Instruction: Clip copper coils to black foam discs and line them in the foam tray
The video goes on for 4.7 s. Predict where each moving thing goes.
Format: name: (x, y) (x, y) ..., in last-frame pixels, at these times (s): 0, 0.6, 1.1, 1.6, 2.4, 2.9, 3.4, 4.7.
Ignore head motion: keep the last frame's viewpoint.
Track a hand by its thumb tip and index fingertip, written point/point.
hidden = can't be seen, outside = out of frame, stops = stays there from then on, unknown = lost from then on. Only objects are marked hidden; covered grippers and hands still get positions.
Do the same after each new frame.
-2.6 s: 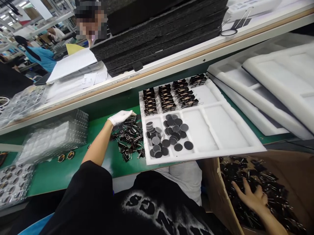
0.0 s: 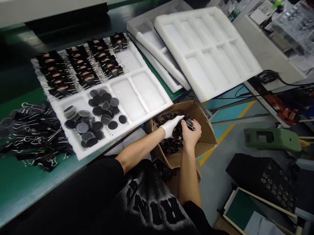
handful of black binder clips: (186, 123) (165, 95) outside (10, 137) (16, 138) hidden hidden hidden
left hand: (186, 115)/(186, 122) (150, 82)/(162, 79) outside outside outside outside (154, 154)/(163, 150) (168, 130)/(169, 127)
right hand: (183, 121)/(186, 120) (147, 97)/(157, 80) outside outside (30, 144)/outside unknown

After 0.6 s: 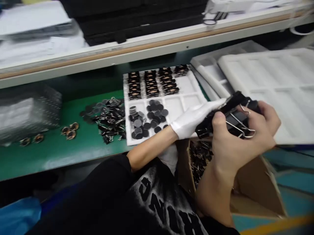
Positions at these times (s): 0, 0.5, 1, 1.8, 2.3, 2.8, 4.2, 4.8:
handful of black binder clips: (230, 117) (97, 101) (106, 111) (109, 113) hidden hidden hidden hidden
handful of black binder clips: hidden hidden hidden hidden hidden hidden (212, 163) (238, 181)
left hand: (218, 104)/(231, 104) (81, 92)/(95, 95) (97, 109)/(101, 108) (99, 115)/(103, 105) (97, 109)/(100, 115) (197, 167)/(206, 168) (207, 156)/(207, 153) (215, 161)/(213, 155)
right hand: (215, 115)/(232, 104) (85, 103)/(87, 95) (99, 115)/(98, 107) (118, 119)/(115, 102) unknown

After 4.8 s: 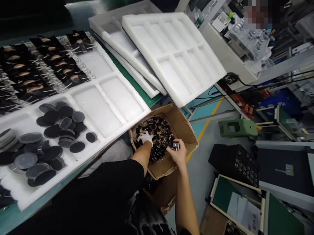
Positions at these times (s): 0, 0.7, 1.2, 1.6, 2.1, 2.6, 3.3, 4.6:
handful of black binder clips: (175, 146) (183, 146) (120, 132) outside outside outside hidden hidden
left hand: (160, 136)/(158, 131) (167, 137)/(164, 136) (109, 140)/(102, 122) unknown
right hand: (169, 147)/(173, 142) (176, 148)/(183, 144) (133, 140)/(141, 126) outside outside outside outside outside

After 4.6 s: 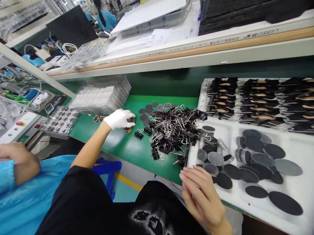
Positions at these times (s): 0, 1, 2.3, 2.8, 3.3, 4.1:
copper coil ring: (130, 122) (188, 155) (190, 190) (233, 209) (226, 198) (241, 182)
black foam disc: (131, 119) (189, 157) (192, 195) (238, 215) (229, 203) (239, 186)
black binder clip: hidden hidden (158, 145) (224, 188) (219, 180) (215, 179)
left hand: (133, 123)/(135, 117) (186, 159)/(186, 156) (153, 137)/(145, 147) (208, 197)/(188, 173) (207, 192)/(189, 171) (200, 182)/(185, 176)
right hand: (186, 183)/(179, 178) (191, 161)/(188, 158) (194, 193)/(187, 185) (231, 205)/(224, 201) (228, 196)/(219, 194) (239, 186)/(233, 177)

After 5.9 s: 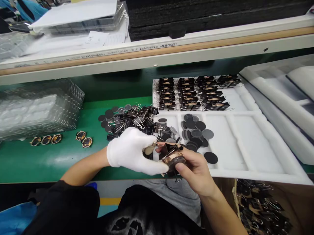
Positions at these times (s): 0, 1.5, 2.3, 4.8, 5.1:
copper coil ring: (174, 160) (182, 153) (249, 74) (230, 89) (230, 89)
black foam disc: (177, 164) (182, 159) hidden hidden hidden
black binder clip: (173, 172) (195, 155) (243, 84) hidden hidden
black binder clip: (166, 149) (172, 151) (228, 85) hidden hidden
copper coil ring: (87, 142) (87, 142) (87, 142) (115, 143) (162, 155)
left hand: (163, 163)/(144, 154) (169, 150)/(159, 159) (164, 165)/(172, 155) (123, 148)/(111, 135) (140, 139)/(133, 130)
right hand: (173, 162)/(162, 161) (189, 171)/(192, 134) (239, 85)/(241, 81) unknown

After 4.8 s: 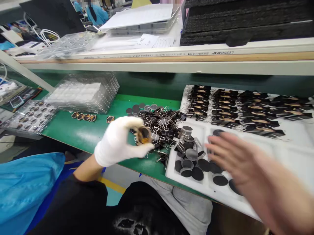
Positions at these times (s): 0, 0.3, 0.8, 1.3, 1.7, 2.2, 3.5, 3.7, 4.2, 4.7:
copper coil ring: (143, 135) (185, 161) (196, 158) (194, 162) (181, 168) (201, 161) (184, 174) (187, 175) (190, 167) (207, 172)
black foam disc: hidden hidden hidden (130, 120) (132, 117) (197, 167) (184, 177) (188, 178) (191, 170) (207, 175)
black binder clip: hidden hidden hidden hidden hidden hidden hidden (143, 120) (183, 155) (195, 160)
left hand: (149, 141)/(141, 127) (165, 138)/(159, 128) (134, 112)/(130, 117) (130, 125)/(133, 118) (134, 123)/(135, 114) (196, 168)/(196, 161) (148, 128)/(146, 124) (142, 118)/(142, 117) (181, 148)/(174, 150) (186, 164)/(170, 160)

